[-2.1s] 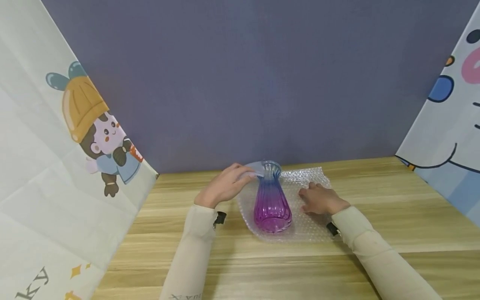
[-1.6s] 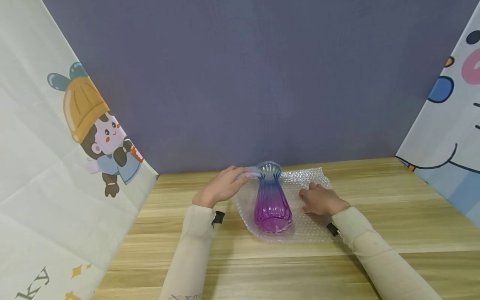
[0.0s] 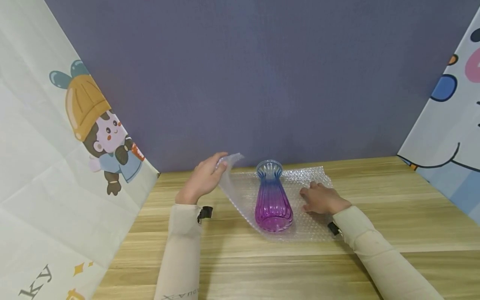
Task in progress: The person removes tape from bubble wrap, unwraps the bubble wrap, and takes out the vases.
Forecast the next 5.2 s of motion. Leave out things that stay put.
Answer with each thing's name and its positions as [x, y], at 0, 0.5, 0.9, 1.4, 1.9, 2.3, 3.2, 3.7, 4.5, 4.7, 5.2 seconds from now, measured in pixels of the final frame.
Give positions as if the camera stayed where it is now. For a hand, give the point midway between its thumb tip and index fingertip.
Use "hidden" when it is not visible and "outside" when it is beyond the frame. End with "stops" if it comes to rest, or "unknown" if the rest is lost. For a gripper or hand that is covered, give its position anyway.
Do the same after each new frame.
clear bubble wrap sheet: [270, 201] [268, 201] [266, 201] [265, 201] [264, 201] [263, 201] stops
left hand: [228, 157] [218, 155] [218, 168] [219, 170] [219, 173] [219, 179] [209, 186] [205, 176] [229, 178] [235, 187] [236, 200]

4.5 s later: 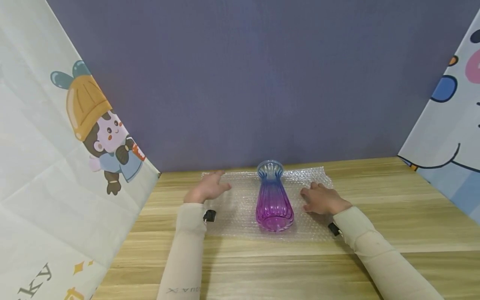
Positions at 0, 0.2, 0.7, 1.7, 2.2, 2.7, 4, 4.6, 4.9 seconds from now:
left hand: [230, 179] [235, 188] [236, 200] [240, 201] unknown
right hand: [305, 204] [305, 204] [305, 203] [306, 204] [305, 187] [292, 176] [279, 192] stops

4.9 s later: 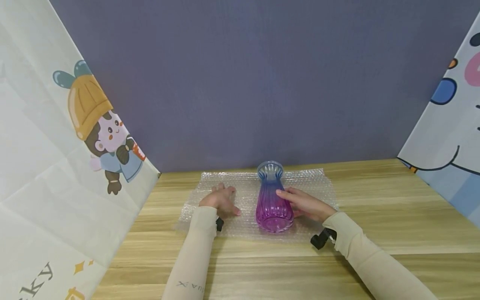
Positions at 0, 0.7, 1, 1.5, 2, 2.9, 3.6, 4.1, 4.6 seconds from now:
blue and purple glass vase: [273, 201] [274, 201] [273, 201] [275, 199] [277, 199] [277, 206] stops
right hand: [281, 194] [281, 194] [280, 194] [282, 194] [284, 195] [285, 206] [283, 210] [281, 209] [279, 209]

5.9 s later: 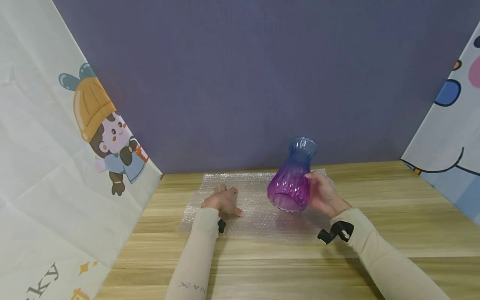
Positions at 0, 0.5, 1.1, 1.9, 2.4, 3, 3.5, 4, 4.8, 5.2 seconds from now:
blue and purple glass vase: [293, 178] [298, 169] [304, 164] [314, 164] [318, 163] [320, 162] [322, 161] [324, 159] [335, 150] [345, 147]
right hand: [303, 176] [308, 165] [312, 163] [319, 164] [322, 164] [323, 162] [324, 159] [327, 159] [336, 151] [344, 148]

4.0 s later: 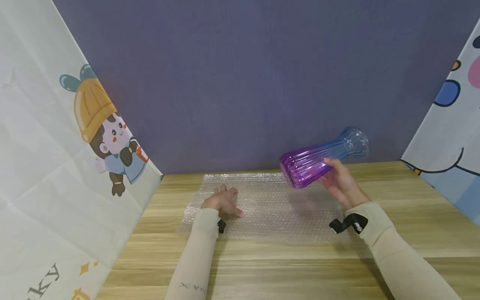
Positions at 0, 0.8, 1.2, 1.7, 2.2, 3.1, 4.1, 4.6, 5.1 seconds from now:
blue and purple glass vase: [323, 158] [334, 149] [343, 146] [351, 146] [359, 144] [367, 143] [376, 142] [379, 142] [380, 142]
right hand: [326, 158] [335, 150] [342, 148] [349, 147] [358, 144] [368, 142] [380, 141] stops

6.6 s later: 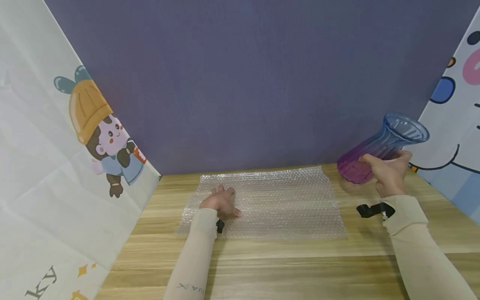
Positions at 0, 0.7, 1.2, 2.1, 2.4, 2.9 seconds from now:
blue and purple glass vase: [379, 150] [379, 153] [378, 156] [374, 160] [371, 160] [365, 160]
right hand: [380, 152] [381, 154] [381, 158] [379, 160] [377, 161] [372, 161]

